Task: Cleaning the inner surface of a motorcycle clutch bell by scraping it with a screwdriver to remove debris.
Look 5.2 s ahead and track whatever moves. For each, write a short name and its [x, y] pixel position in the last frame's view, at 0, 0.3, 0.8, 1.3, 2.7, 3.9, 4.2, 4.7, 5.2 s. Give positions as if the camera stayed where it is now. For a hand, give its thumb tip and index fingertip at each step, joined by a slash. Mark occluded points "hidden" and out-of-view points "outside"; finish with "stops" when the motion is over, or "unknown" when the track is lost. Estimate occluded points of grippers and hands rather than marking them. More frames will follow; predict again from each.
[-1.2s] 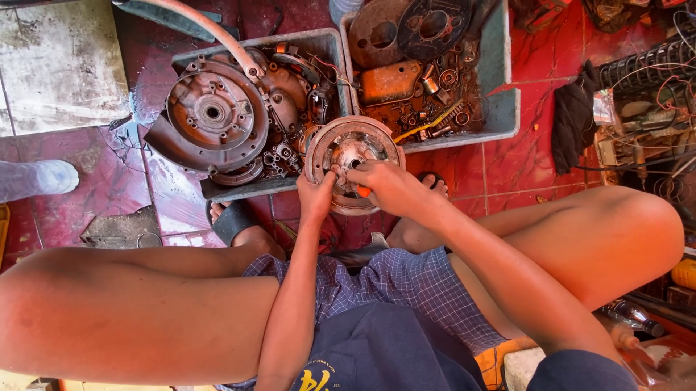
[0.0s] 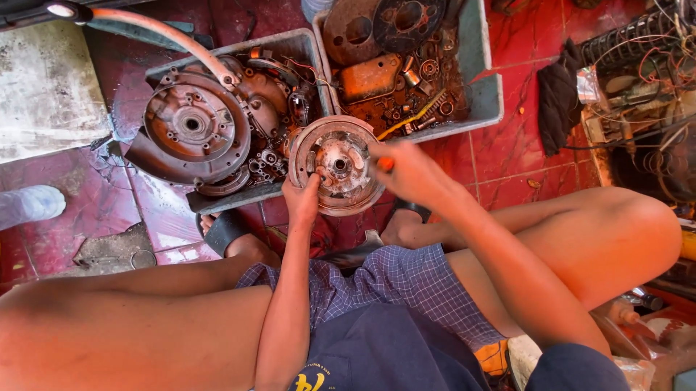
orange-handled screwdriver: [382, 163] [381, 158] [390, 141] [398, 144] [382, 201] [363, 219] [367, 206] [367, 218] [393, 182]
left hand: [321, 179]/[314, 176] [321, 177]/[315, 175] [322, 176]/[316, 170] [319, 175]/[314, 172] [318, 173]/[312, 171] [317, 174]/[308, 171] [321, 170]/[303, 166] stops
right hand: [377, 176]/[365, 172] [376, 173]/[369, 171] [382, 157]/[382, 158] [384, 153]/[388, 152] [366, 216]/[372, 204] [346, 214]/[357, 211] [347, 211]/[357, 209] [357, 215]/[352, 203] [388, 178]/[393, 178]

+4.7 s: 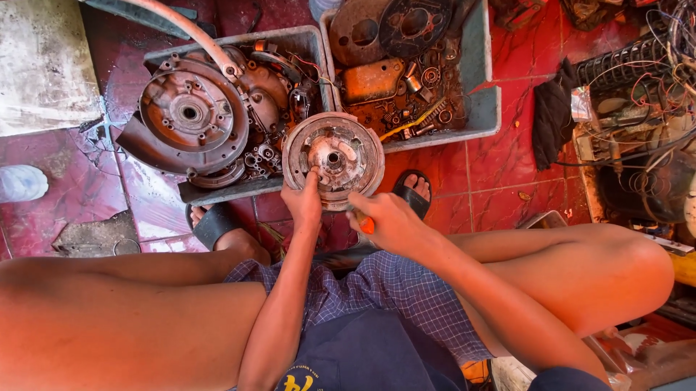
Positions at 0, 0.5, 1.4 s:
orange-handled screwdriver: [363, 220] [391, 186] [381, 196]
right hand: [353, 217]/[349, 205] [386, 182]/[391, 182] [361, 192]/[364, 194]

